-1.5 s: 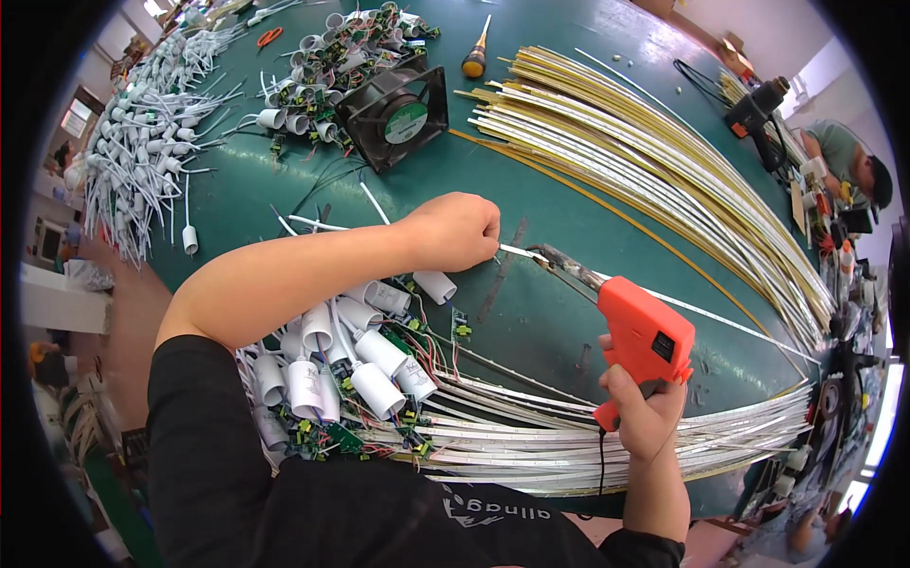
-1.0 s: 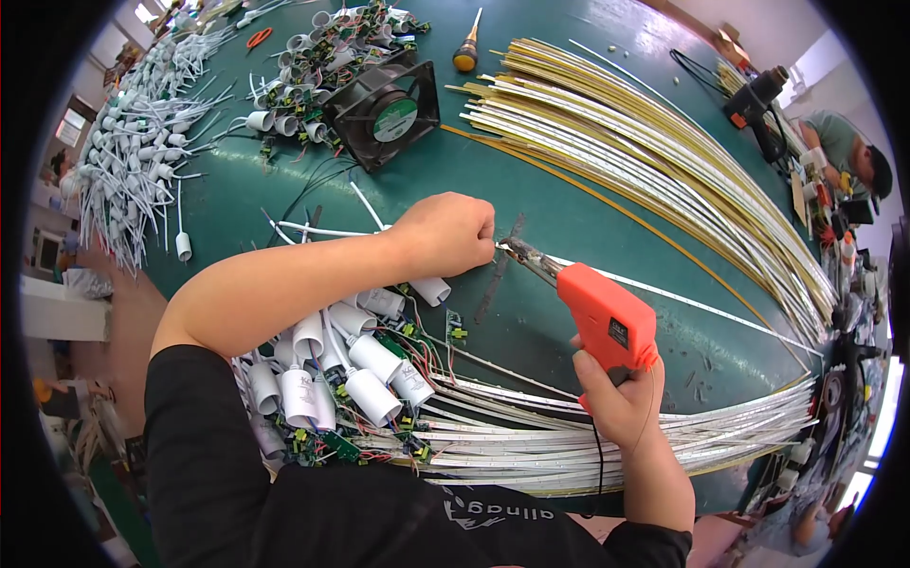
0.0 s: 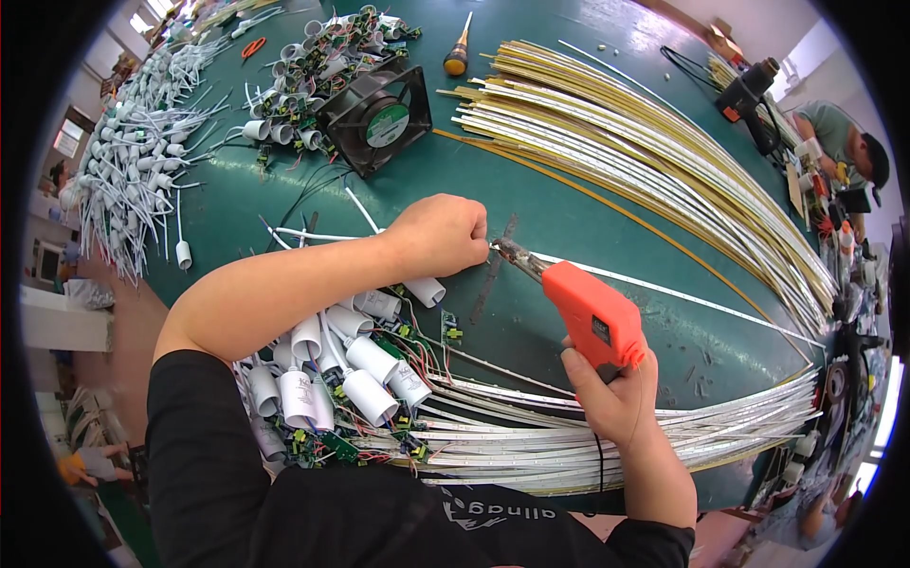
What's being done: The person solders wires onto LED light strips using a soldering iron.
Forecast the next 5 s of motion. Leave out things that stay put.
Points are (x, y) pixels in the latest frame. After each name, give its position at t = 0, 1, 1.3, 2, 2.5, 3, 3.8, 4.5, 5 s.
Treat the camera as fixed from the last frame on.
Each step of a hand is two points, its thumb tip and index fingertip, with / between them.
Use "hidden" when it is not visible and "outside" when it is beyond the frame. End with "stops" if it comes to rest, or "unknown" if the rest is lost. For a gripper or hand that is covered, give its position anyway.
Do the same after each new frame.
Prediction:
orange soldering gun: (590, 310) (618, 313) (620, 316) (617, 316) (614, 315) (610, 315) (610, 311) (593, 301) (588, 303)
white LED strip with yellow back: (668, 291) (674, 294) (678, 296) (681, 297) (686, 299) (686, 299) (675, 294) stops
right hand: (565, 359)/(581, 319) (588, 361)/(603, 320) (587, 360)/(608, 320) (586, 362)/(610, 318) (583, 361)/(611, 314) (582, 364)/(610, 314) (582, 356)/(597, 318) (568, 348)/(586, 316) (565, 351)/(584, 312)

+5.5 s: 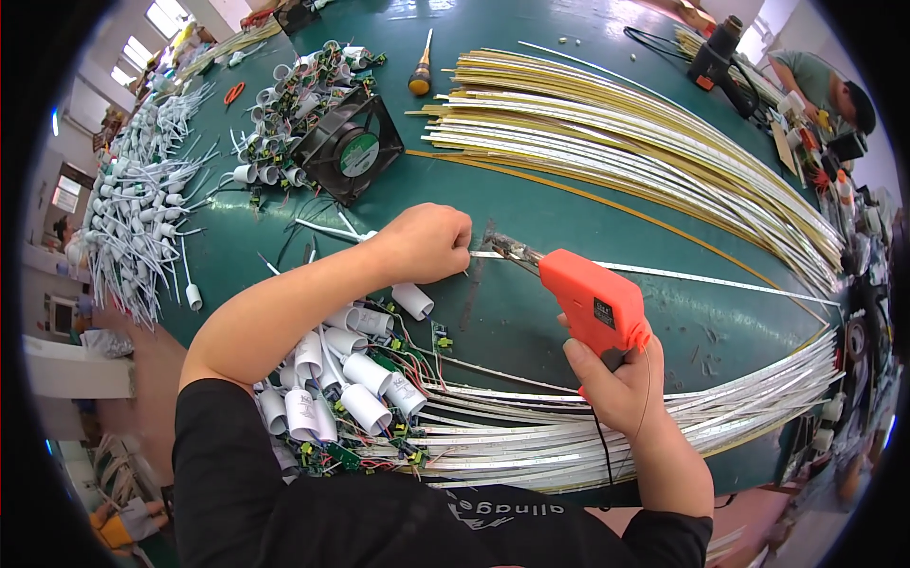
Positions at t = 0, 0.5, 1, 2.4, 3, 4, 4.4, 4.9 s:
orange soldering gun: (590, 297) (590, 298) (590, 299) (578, 300) (569, 301) (701, 330) (694, 326) (711, 327)
white LED strip with yellow back: (661, 273) (670, 276) (670, 276) (665, 275) (664, 275) (649, 274) (695, 283) (660, 278)
white end cap with cable and circuit board: (371, 236) (366, 234) hidden hidden hidden hidden hidden (395, 265)
left hand: (458, 254)/(453, 252) (454, 255)/(451, 251) (438, 263)/(458, 255) (462, 257)/(457, 253) (461, 257)/(455, 252) (460, 253)/(456, 252) (459, 252)/(453, 251) (468, 256)/(469, 238)
right hand: (567, 349)/(584, 303) (570, 348)/(588, 299) (569, 347)/(588, 294) (559, 348)/(578, 308) (552, 349)/(570, 302) (662, 385)/(681, 330) (658, 373)/(677, 323) (676, 370)/(695, 319)

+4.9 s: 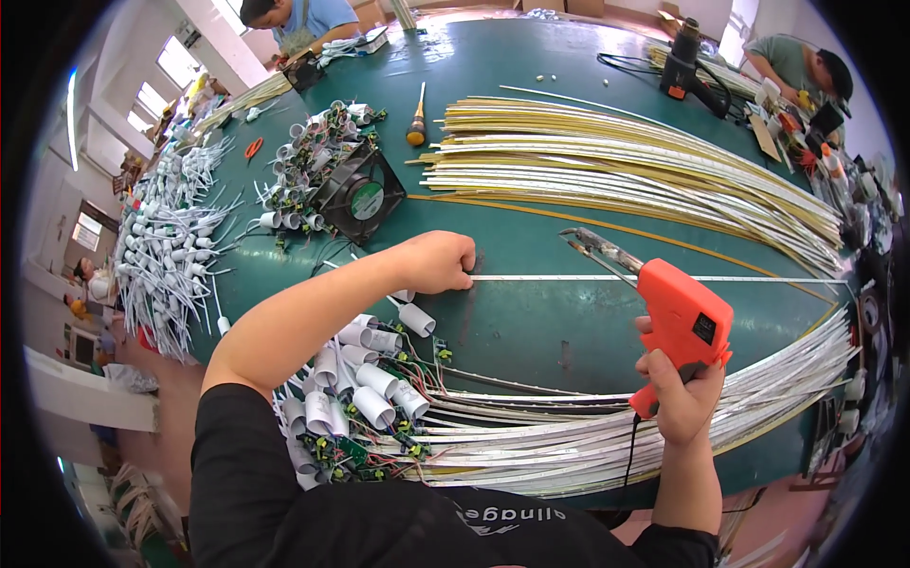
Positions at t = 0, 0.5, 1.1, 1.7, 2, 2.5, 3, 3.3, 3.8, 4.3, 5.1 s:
orange soldering gun: (682, 311) (788, 319) (766, 310) (758, 308) (756, 303) (757, 300) (753, 299) (751, 297) (749, 293) (752, 298) (744, 298)
white LED strip with yellow back: (634, 278) (616, 398) hidden hidden hidden hidden hidden hidden hidden hidden hidden
white LED strip with yellow back: (631, 230) (631, 230) (631, 230) (631, 230) (634, 240) (635, 243) (661, 272) (650, 270) (663, 273) (653, 272) (674, 272)
white end cap with cable and circuit board: hidden hidden hidden hidden hidden hidden hidden hidden hidden (259, 225) (277, 219)
left hand: (466, 282)/(467, 267) (400, 395)/(401, 385) (426, 215)/(434, 202) (428, 210)/(436, 199) (427, 222)/(435, 214) (429, 222)/(432, 216) (475, 270)/(471, 265) (453, 268)/(457, 269) (488, 280)/(472, 271) (470, 293)/(448, 280) (285, 230)/(277, 207)
right hand: (652, 356)/(668, 308) (759, 358)/(769, 310) (735, 351)/(748, 304) (729, 348)/(745, 299) (728, 342)/(741, 295) (726, 336)/(741, 293) (728, 333)/(739, 291) unknown

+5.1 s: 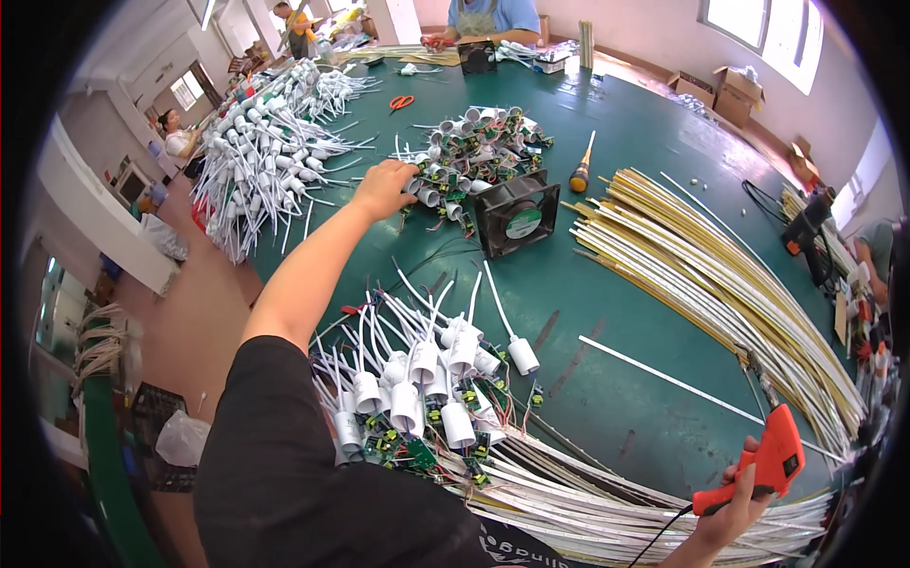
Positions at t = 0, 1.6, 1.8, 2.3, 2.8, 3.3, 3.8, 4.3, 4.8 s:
orange soldering gun: (776, 452) (747, 441) (747, 438) (725, 437) (769, 442) (775, 451) (773, 449) (755, 436) (714, 413)
white LED strip with yellow back: (714, 399) (714, 399) (714, 399) (714, 399) (714, 399) (714, 399) (714, 399) (714, 399) (689, 387)
white end cap with cable and circuit board: (412, 185) (659, 460) (682, 463) (645, 472) (632, 456) (731, 372) hidden hidden hidden
left hand: (411, 197)/(414, 172) (664, 437)/(648, 451) (658, 471)/(677, 446) (647, 451)/(661, 451) (650, 438)/(653, 434) (686, 365)/(694, 359) (560, 338)/(560, 333) (571, 331)/(567, 332) (568, 335)/(562, 335)
right hand: (754, 467)/(770, 443) (673, 459)/(702, 425) (682, 448)/(704, 427) (672, 444)/(699, 427) (724, 440)/(735, 434) (729, 447)/(744, 436) (727, 449)/(738, 440) (706, 446)/(719, 432) (674, 450)/(694, 410)

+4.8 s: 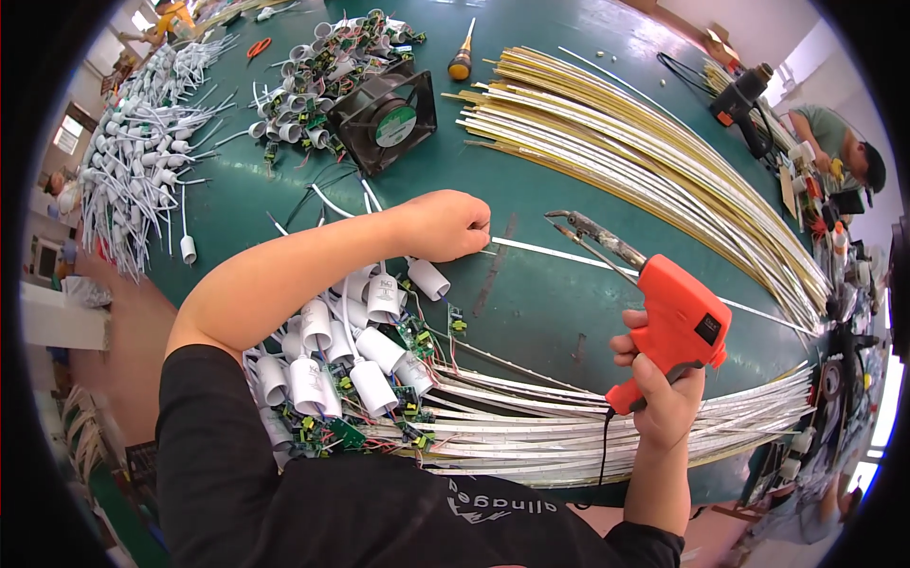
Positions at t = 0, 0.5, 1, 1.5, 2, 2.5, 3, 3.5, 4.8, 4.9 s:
orange soldering gun: (680, 311) (631, 301) (603, 301) (606, 301) (592, 301) (586, 305) (606, 300) (650, 317) (633, 313) (629, 309)
white LED strip with yellow back: (637, 274) (676, 286) stops
right hand: (641, 361)/(654, 308) (598, 346)/(607, 309) (575, 349)/(585, 319) (574, 346)/(585, 323) (569, 347)/(582, 322) (564, 349)/(579, 312) (579, 347)/(597, 306) (618, 362)/(634, 315) (602, 359)/(619, 310) (600, 357)/(615, 305)

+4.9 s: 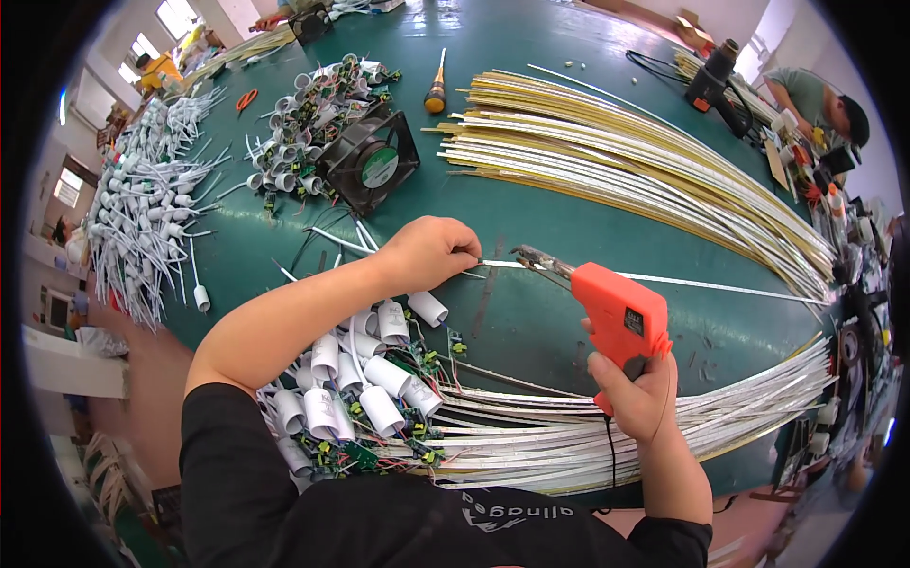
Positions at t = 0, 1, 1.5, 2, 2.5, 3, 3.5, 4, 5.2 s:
orange soldering gun: (619, 311) (580, 305) (611, 306) (620, 307) (620, 310) (605, 309) (581, 304) (580, 306) (691, 320)
white LED strip with yellow back: (665, 281) (657, 279) (662, 280) (667, 281) (672, 281) (667, 280) (662, 279) (665, 280) (711, 291)
right hand: (596, 361)/(605, 308) (563, 351)/(572, 322) (590, 354)/(594, 317) (598, 355)/(603, 314) (595, 356)/(606, 314) (585, 356)/(594, 315) (564, 350)/(576, 324) (565, 353)/(580, 325) (656, 363)/(666, 323)

